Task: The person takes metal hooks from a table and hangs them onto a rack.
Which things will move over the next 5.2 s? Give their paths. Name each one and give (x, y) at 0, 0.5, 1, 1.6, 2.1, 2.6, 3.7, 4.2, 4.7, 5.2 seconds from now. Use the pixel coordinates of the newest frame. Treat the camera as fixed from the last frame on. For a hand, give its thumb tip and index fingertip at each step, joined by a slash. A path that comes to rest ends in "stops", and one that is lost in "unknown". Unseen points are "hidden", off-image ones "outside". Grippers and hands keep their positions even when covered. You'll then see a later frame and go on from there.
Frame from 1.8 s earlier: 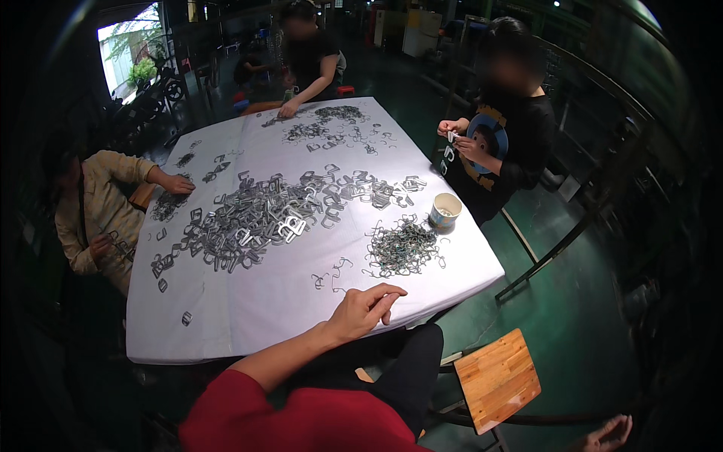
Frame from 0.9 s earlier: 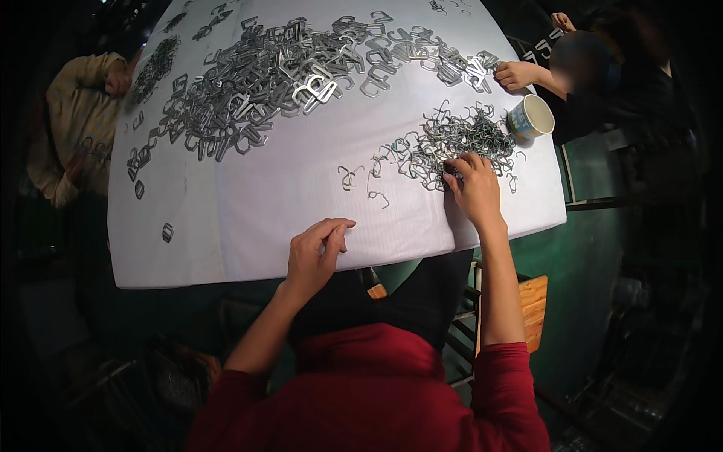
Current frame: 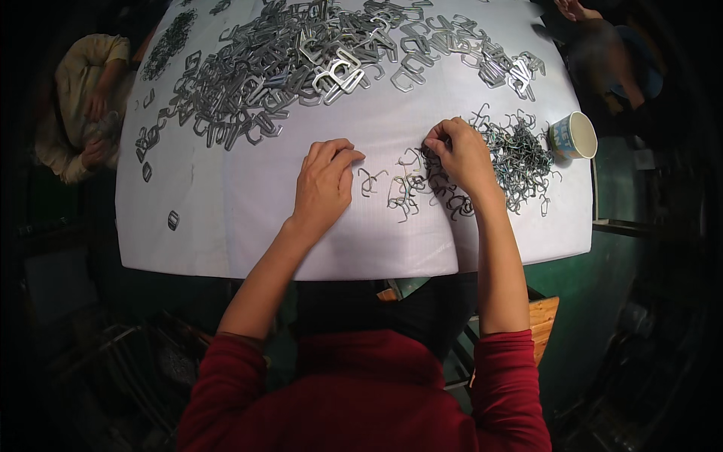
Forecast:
chain of metal buckles and wire hooks: hidden hidden hidden (325, 164) (374, 165) (333, 169) (436, 226) (389, 209) (361, 163) (339, 163)
flat silver metal buckle: hidden hidden hidden hidden hidden hidden (335, 76) (366, 146) (346, 152) (331, 157)
left hand: (346, 168)/(360, 159) (344, 95)/(335, 74) (347, 83)/(342, 78) (329, 157)/(328, 159) (379, 162)/(378, 156) (342, 167)/(340, 170) (338, 100)/(335, 73) (368, 148)/(368, 137) (348, 159)/(352, 144) (327, 158)/(330, 143)
right hand: (429, 143)/(435, 143) (456, 173)/(461, 171) (431, 211)/(432, 209) (439, 208)/(437, 205) (442, 210)/(440, 206) (413, 213)/(412, 210) (457, 225)/(458, 224) (402, 209)/(403, 206) (450, 138)/(449, 133) (429, 135)/(435, 122)

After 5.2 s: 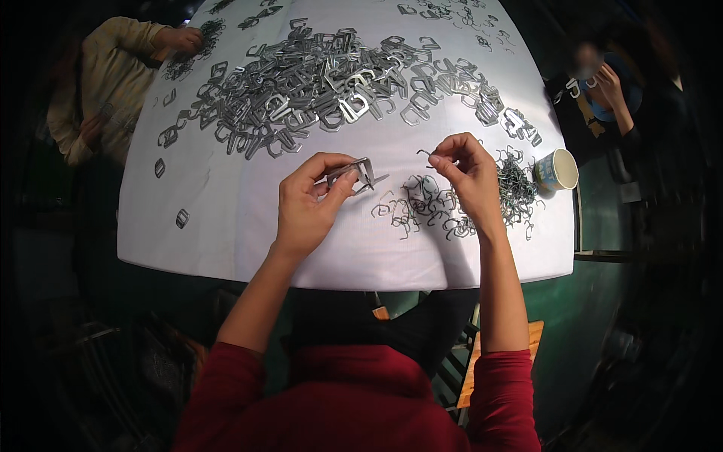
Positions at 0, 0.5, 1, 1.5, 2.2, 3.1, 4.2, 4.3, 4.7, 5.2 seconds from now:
chain of metal buckles and wire hooks: (359, 179) (407, 193) (427, 207) (382, 183) (340, 148) (364, 177) (509, 310) (502, 333) (440, 340) (417, 325)
flat silver metal buckle: hidden hidden hidden (380, 124) (336, 121) (360, 153) (523, 316) (509, 339) hidden hidden
flat silver metal buckle: hidden hidden hidden hidden hidden hidden hidden hidden (399, 229) (418, 325)
left hand: (350, 173)/(352, 161) (381, 178)/(380, 164) (348, 111)/(359, 106) (364, 125)/(360, 123) (315, 132)/(315, 122) (336, 159)/(335, 150) (351, 118)/(346, 99) (351, 113)/(347, 93) (399, 230)/(400, 220) (418, 326)/(427, 318)
right hand: (431, 164)/(436, 153) (425, 190)/(445, 193) (453, 206)/(474, 212) (407, 175)/(420, 176) (434, 185)/(437, 183) (448, 175)/(451, 171) (563, 322)/(583, 338) (547, 344)/(567, 356) (453, 354)/(467, 363) (422, 329)/(434, 330)

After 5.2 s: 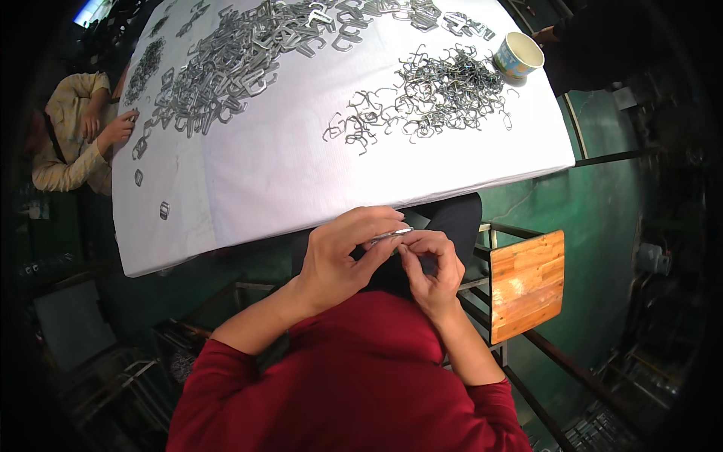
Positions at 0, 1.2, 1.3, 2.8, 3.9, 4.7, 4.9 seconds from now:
chain of metal buckles and wire hooks: (393, 237) (380, 235) (378, 235) (386, 227) (376, 228) (384, 236) (385, 233)
left hand: (391, 237)/(398, 224) (385, 239)/(382, 225) (386, 239)/(383, 225) (384, 230)/(394, 214) (372, 234)/(381, 218) (270, 89)/(268, 81) (257, 56)/(252, 45)
right hand: (405, 245)/(417, 242) (419, 236)/(438, 223) (417, 237)/(436, 226) (397, 240)/(413, 234) (408, 126)/(408, 126) (419, 237)/(424, 234) (420, 236)/(426, 235)

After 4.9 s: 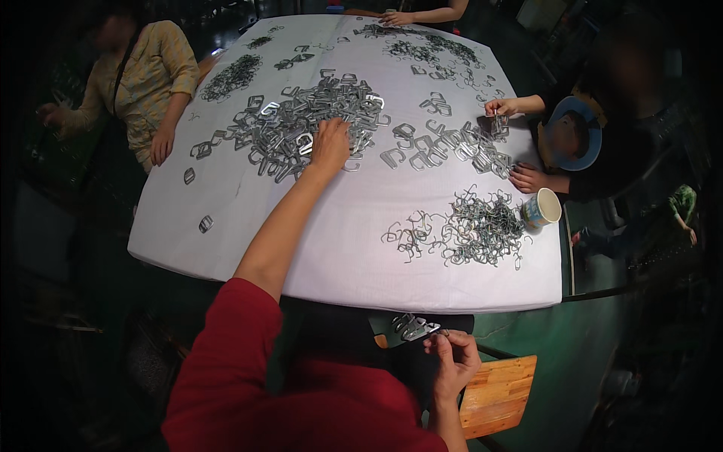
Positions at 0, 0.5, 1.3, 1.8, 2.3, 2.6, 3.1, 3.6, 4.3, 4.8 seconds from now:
flat silver metal buckle: hidden hidden hidden hidden hidden (388, 215) (422, 319) hidden hidden hidden
left hand: (347, 137)/(346, 124) (349, 149)/(351, 140) (330, 124)/(333, 119) (404, 167)/(390, 150) (373, 155)/(377, 146) (388, 215)/(390, 204) (421, 321)/(425, 313) (414, 321)/(419, 314) (409, 332)/(419, 325) (413, 326)/(418, 318)
right hand: (441, 336)/(445, 336) (434, 336)/(439, 335) (427, 341)/(430, 339) (424, 338)/(427, 337) (417, 334)/(418, 331) (418, 333)/(422, 330) (419, 328)/(423, 327) (413, 328)/(419, 328) (455, 250)/(460, 245) (443, 326)/(449, 326)

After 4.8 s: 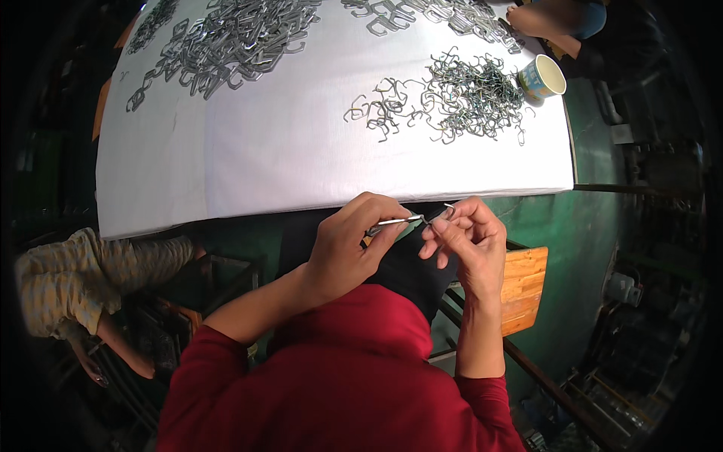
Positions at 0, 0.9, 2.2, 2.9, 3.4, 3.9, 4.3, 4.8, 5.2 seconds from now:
chain of metal buckles and wire hooks: (393, 225) (385, 236) (379, 224) (374, 225) (393, 225) (389, 226) (390, 227) (399, 215) (398, 229)
flat silver metal buckle: hidden hidden hidden hidden hidden (267, 71) (291, 78) (404, 212) hidden
left hand: (397, 224)/(402, 214) (256, 42)/(254, 39) (378, 242)/(390, 227) (375, 245)/(383, 230) (378, 234)/(388, 219) (276, 78)/(263, 70) (294, 81)/(293, 71) (413, 218)/(418, 192) (402, 234)/(407, 223)
right hand: (437, 221)/(445, 219) (415, 246)/(427, 247) (428, 169)/(426, 158) (384, 120)/(391, 115) (428, 238)/(454, 225) (434, 245)/(467, 254) (419, 240)/(445, 246) (410, 227)/(427, 233) (448, 164)/(448, 162)

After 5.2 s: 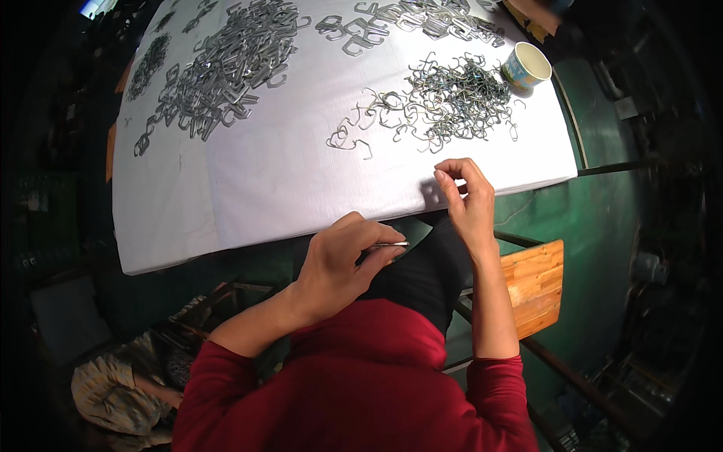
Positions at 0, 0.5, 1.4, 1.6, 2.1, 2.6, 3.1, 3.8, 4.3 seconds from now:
chain of metal buckles and wire hooks: (389, 245) (393, 245) (390, 238) (390, 237) (396, 237) (413, 249) (387, 251) (389, 256) (389, 241)
flat silver metal buckle: hidden hidden hidden hidden hidden hidden hidden (238, 106) (390, 225)
left hand: (393, 250)/(396, 238) (385, 248)/(392, 238) (386, 241)/(392, 232) (385, 240)/(392, 232) (388, 245)/(391, 231) (387, 240)/(389, 213) (247, 97)/(240, 93) (242, 102)/(237, 96) (387, 234)/(400, 214)
right hand: (441, 173)/(441, 171) (427, 122)/(429, 118) (421, 114)/(425, 114) (425, 176)/(425, 177) (414, 244)/(415, 239) (432, 258)/(435, 254) (422, 260)/(426, 260) (412, 256)/(415, 254) (403, 245)/(407, 241)

